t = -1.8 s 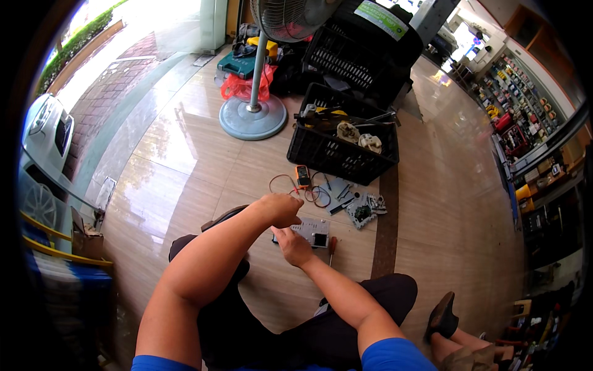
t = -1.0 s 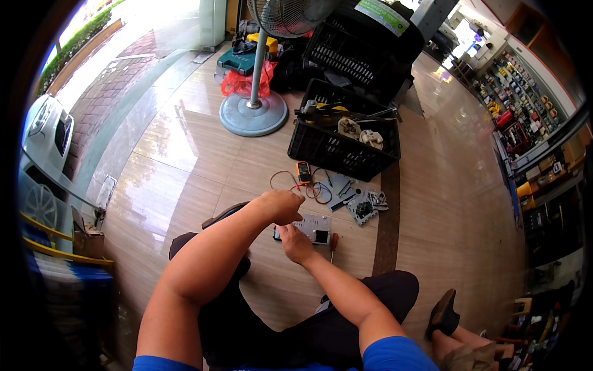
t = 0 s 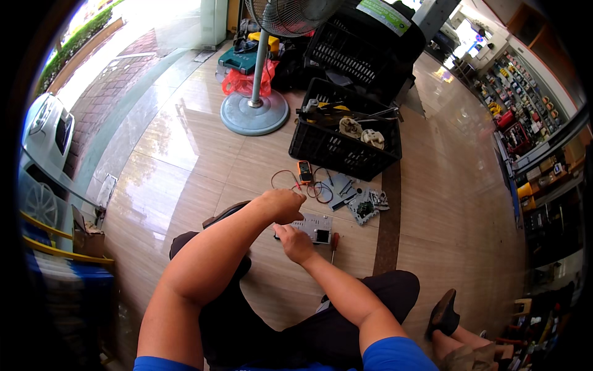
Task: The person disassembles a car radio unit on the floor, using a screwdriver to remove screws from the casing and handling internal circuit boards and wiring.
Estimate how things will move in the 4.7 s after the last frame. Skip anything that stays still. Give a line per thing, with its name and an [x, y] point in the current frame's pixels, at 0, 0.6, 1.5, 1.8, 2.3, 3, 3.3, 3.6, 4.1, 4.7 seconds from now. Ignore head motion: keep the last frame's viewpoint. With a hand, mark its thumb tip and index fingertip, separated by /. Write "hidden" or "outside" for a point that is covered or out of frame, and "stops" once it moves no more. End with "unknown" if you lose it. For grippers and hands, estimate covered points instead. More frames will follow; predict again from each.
right hand: [281, 234]/[276, 226] [283, 234]/[277, 224] [287, 231]/[282, 223] [287, 230]/[283, 223] [288, 231]/[287, 226] [284, 233]/[284, 227] [288, 232]/[288, 225] [289, 230]/[288, 223] [288, 230]/[288, 223] [288, 234]/[283, 228]

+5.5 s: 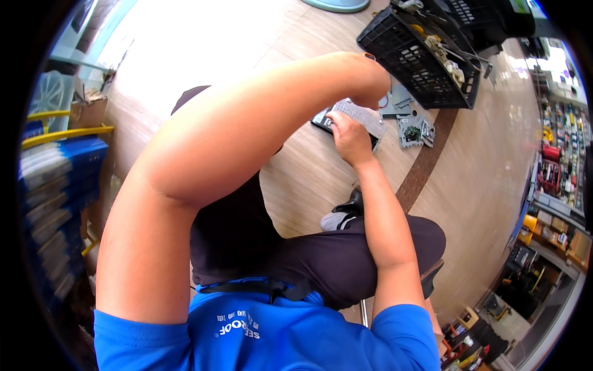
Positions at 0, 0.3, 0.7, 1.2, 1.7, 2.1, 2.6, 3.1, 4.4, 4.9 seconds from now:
small green-handled screwdriver: [331, 122] [348, 118] [393, 166] [386, 181] hidden hidden hidden hidden hidden hidden
left hand: [370, 108]/[376, 91] [368, 102]/[367, 89] [369, 106]/[378, 85] [357, 113]/[363, 94] [353, 129]/[365, 108] [357, 129]/[372, 109] [356, 125]/[368, 106] [349, 126]/[363, 106] [377, 116]/[385, 99] [408, 128]/[399, 135]
right hand: [333, 123]/[331, 116] [345, 119]/[347, 106] [401, 142]/[402, 141] [388, 159]/[387, 160] [388, 144]/[390, 146] [388, 149]/[386, 150] [386, 161]/[388, 160] [381, 150]/[383, 148] [409, 117]/[408, 117] [407, 140]/[413, 137]

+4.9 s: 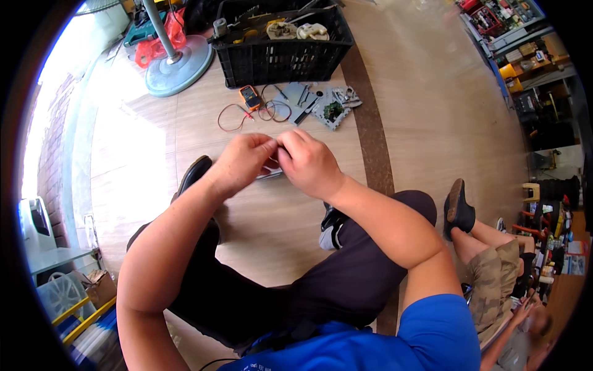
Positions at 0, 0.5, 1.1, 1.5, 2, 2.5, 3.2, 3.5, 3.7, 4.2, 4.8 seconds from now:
left hand: [274, 139]/[279, 148] [269, 107]/[275, 121] [260, 100]/[261, 105] [258, 111]/[255, 114] [256, 117]/[253, 116] [260, 118]/[257, 115] [260, 121]/[257, 117] [262, 122]/[257, 122] [262, 123]/[257, 120] [262, 124]/[256, 124] [259, 124]/[255, 117]
right hand: [281, 149]/[283, 142] [277, 116]/[271, 111] [297, 130]/[298, 126] [297, 138]/[298, 134] [297, 137]/[299, 134] [295, 137]/[299, 135] [294, 138]/[299, 136] [294, 136]/[299, 135] [294, 136]/[299, 135] [293, 135]/[299, 136] [309, 126]/[307, 121]

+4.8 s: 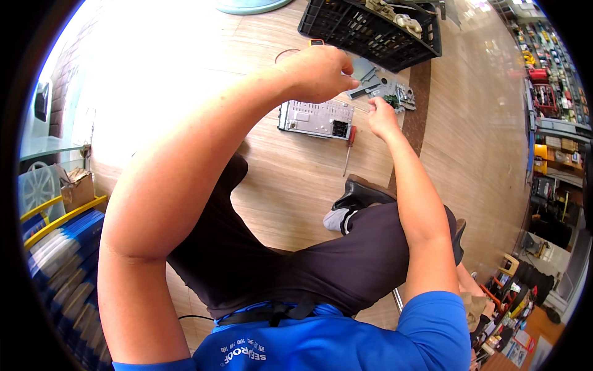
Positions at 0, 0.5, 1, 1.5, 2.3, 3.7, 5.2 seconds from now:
left hand: [353, 82]/[346, 73] [315, 106]/[316, 86] [306, 111]/[307, 91] unknown

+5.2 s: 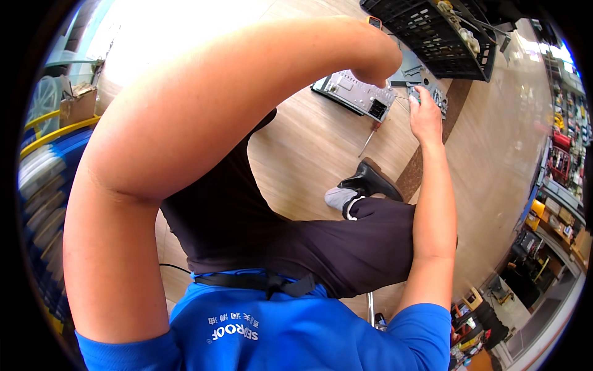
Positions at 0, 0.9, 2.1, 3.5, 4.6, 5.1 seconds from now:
small green-handled screwdriver: [408, 96] [410, 99] [413, 99] [410, 121] hidden hidden
left hand: [379, 85]/[377, 68] [377, 85]/[376, 68] [379, 79]/[373, 68] [367, 78]/[373, 60] [364, 72]/[370, 55] [352, 62]/[357, 42]
right hand: [414, 100]/[417, 87] [410, 100]/[415, 88] [417, 101]/[420, 89] [413, 129]/[412, 126] [387, 117]/[387, 117] [383, 121]/[385, 124]

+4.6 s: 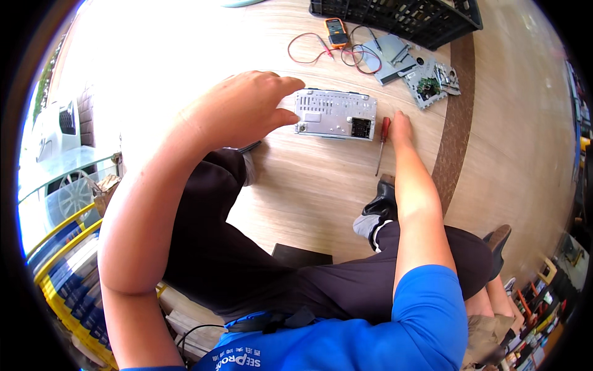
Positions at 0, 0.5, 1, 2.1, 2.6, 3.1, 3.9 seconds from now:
small green-handled screwdriver: hidden hidden hidden hidden [324, 87] [365, 89] [412, 96]
left hand: [292, 114]/[298, 84] [275, 108]/[277, 79] [283, 111]/[289, 81] [290, 95]/[297, 62] [288, 84]/[281, 65] [297, 82]/[288, 72] [314, 96]/[323, 65]
right hand: [395, 117]/[397, 116] [393, 123]/[397, 125] [404, 133]/[406, 132] [403, 87]/[405, 89] [322, 96]/[325, 93] [332, 81]/[329, 73] [407, 106]/[407, 108]

